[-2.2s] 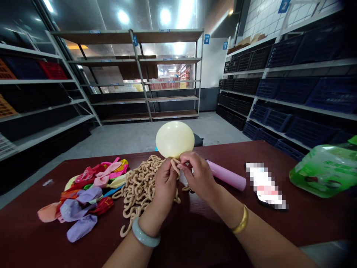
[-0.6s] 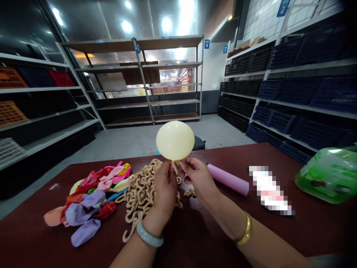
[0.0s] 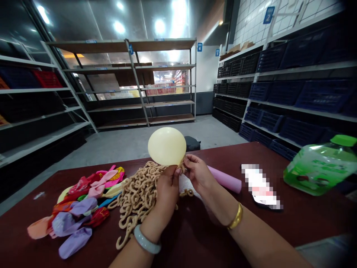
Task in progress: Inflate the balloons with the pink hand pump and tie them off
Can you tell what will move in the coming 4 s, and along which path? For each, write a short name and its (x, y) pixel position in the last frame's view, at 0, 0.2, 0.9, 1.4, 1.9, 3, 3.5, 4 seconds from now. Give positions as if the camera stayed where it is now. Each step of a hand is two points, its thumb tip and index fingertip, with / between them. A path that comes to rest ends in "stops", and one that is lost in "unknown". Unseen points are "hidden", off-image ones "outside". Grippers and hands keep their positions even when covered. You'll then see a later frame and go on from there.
pale yellow balloon: (167, 146) (167, 148) (170, 143) (164, 151) (169, 148) (165, 151) (169, 149) (172, 151)
beige plastic S-hook: (180, 170) (184, 169) (175, 169) (178, 173) (176, 172) (175, 173) (178, 174) (190, 168)
left hand: (179, 170)/(182, 173) (182, 170)/(185, 171) (172, 163)/(175, 168) (180, 168)/(179, 171) (178, 165)/(178, 168) (177, 167)/(179, 167) (178, 167)/(179, 171) unknown
right hand: (183, 158)/(185, 159) (185, 156)/(187, 157) (178, 163)/(179, 164) (180, 160)/(181, 162) (179, 161)/(179, 162) (174, 166)/(177, 168) (180, 162)/(183, 162) (187, 155)/(188, 156)

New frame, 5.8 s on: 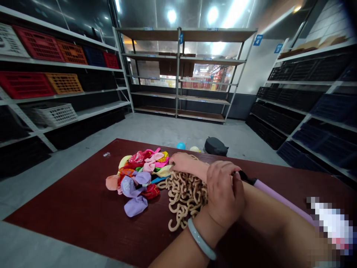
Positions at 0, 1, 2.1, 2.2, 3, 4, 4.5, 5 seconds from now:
pale yellow balloon: (165, 171) (263, 163) (232, 160) (229, 160) (249, 164) (257, 164) (260, 163) (260, 166)
pink hand pump: (282, 200) (282, 200) (268, 190) (266, 186) (261, 194) (263, 193) stops
left hand: (236, 177)/(242, 170) (229, 159)/(234, 166) (209, 153)/(211, 150) (206, 153)/(208, 150) (219, 156)/(217, 155) (226, 160)/(222, 159) (226, 160)/(226, 157) (236, 165)/(234, 162)
right hand: (169, 163)/(170, 161) (240, 156)/(234, 155) (252, 189)/(256, 178) (249, 184)/(251, 173) (242, 192)/(243, 179) (243, 191)/(244, 175) (243, 191)/(243, 173) (244, 190)/(244, 172)

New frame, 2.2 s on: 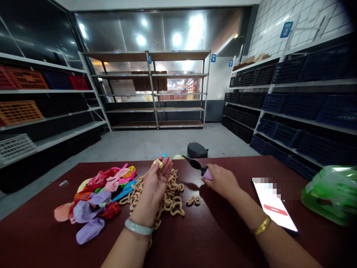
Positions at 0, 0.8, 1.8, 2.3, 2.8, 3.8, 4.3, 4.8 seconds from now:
pale yellow balloon: (158, 164) (164, 165) (167, 165) (167, 164) (169, 166) (108, 153) (136, 150) (143, 162)
pink hand pump: (215, 179) (208, 186) (208, 185) (209, 184) (209, 183) (188, 181) (192, 178) (194, 179)
left hand: (160, 161)/(162, 158) (169, 162)/(170, 161) (174, 164)/(174, 163) (173, 163)/(176, 161) (181, 166)/(184, 164) (128, 155)/(130, 158) (156, 158)/(157, 155) (155, 158)/(160, 161)
right hand: (204, 181)/(207, 170) (195, 189)/(196, 177) (195, 188)/(195, 173) (195, 188)/(195, 172) (196, 187)/(196, 171) (194, 196)/(186, 171) (198, 192)/(190, 168) (197, 193)/(190, 169)

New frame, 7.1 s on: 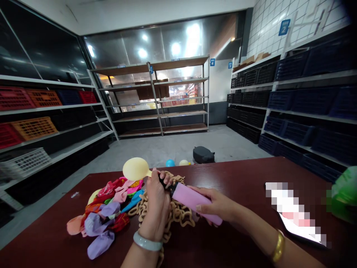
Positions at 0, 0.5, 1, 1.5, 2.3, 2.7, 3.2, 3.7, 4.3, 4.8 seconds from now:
pale yellow balloon: (136, 169) (147, 171) (148, 174) (148, 180) (124, 176) (140, 174) (111, 178) (140, 174) (120, 173) (125, 175)
pink hand pump: (195, 203) (202, 198) (201, 197) (197, 192) (211, 197) (200, 199) (218, 197) (207, 199) (214, 198) (217, 197)
left hand: (158, 166)/(160, 174) (166, 169)/(167, 170) (164, 167)/(165, 168) (161, 167)/(165, 178) (147, 167)/(147, 180) (163, 168)/(164, 181) (138, 166)/(137, 180) (162, 168)/(164, 182) (146, 166)/(146, 179) (152, 167)/(152, 180)
right hand: (197, 211)/(188, 186) (204, 207)/(193, 183) (203, 204)/(193, 182) (201, 207)/(193, 181) (213, 205)/(201, 185) (201, 210)/(191, 186) (221, 205)/(206, 189) (209, 207)/(196, 189) (217, 205)/(202, 190) (220, 203)/(205, 190)

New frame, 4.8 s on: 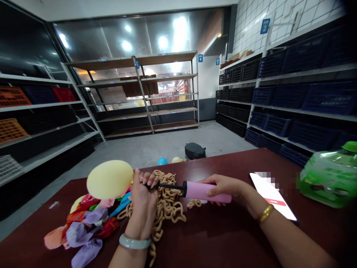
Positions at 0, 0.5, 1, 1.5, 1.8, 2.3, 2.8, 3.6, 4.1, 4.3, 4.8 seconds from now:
pale yellow balloon: (110, 179) (124, 175) (94, 182) (120, 180) (109, 178) (80, 190) (115, 183) (93, 188) (116, 180) (102, 183) (88, 188)
pink hand pump: (206, 192) (194, 196) (210, 191) (197, 196) (186, 199) (204, 190) (190, 195) (204, 190) (192, 196) (197, 195) (205, 191)
left hand: (140, 168)/(141, 182) (152, 167)/(155, 181) (129, 167)/(128, 182) (148, 169)/(153, 182) (142, 168)/(145, 184) (121, 171)/(124, 185) (149, 171)/(154, 183) (132, 170)/(134, 184) (149, 170)/(154, 183) (141, 169)/(143, 183) (131, 170)/(134, 184)
right hand: (209, 198)/(195, 187) (197, 208)/(184, 188) (216, 199)/(199, 183) (200, 205)/(187, 188) (189, 215)/(179, 190) (207, 202)/(193, 183) (192, 210)/(183, 185) (208, 200)/(194, 184) (193, 211)/(183, 189) (200, 207)/(188, 187) (209, 200)/(195, 185)

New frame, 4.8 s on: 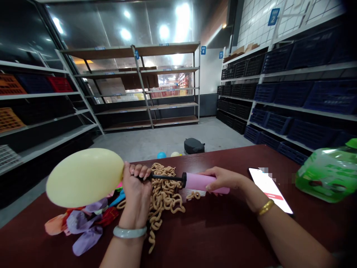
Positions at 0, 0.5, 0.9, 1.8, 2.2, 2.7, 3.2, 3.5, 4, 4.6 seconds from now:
pale yellow balloon: (85, 177) (114, 169) (68, 182) (117, 170) (72, 182) (111, 173) (74, 178) (84, 178) (109, 172) (58, 187)
pink hand pump: (204, 183) (192, 189) (205, 184) (195, 188) (209, 181) (194, 186) (207, 183) (208, 180) (193, 187) (209, 181)
left hand: (130, 160)/(133, 174) (150, 161)/(153, 174) (121, 161)/(124, 174) (149, 162)/(152, 174) (125, 161)/(127, 175) (152, 161)/(156, 174) (126, 160)/(128, 173) (131, 161)/(135, 175) (152, 162)/(156, 174) (122, 161)/(125, 175)
right hand: (208, 192)/(194, 178) (195, 200)/(183, 181) (211, 191)/(196, 178) (197, 197)/(186, 179) (212, 190)/(198, 175) (194, 198)/(184, 176) (212, 191)/(197, 178) (212, 190)/(198, 172) (195, 198)/(184, 178) (215, 190)/(199, 175)

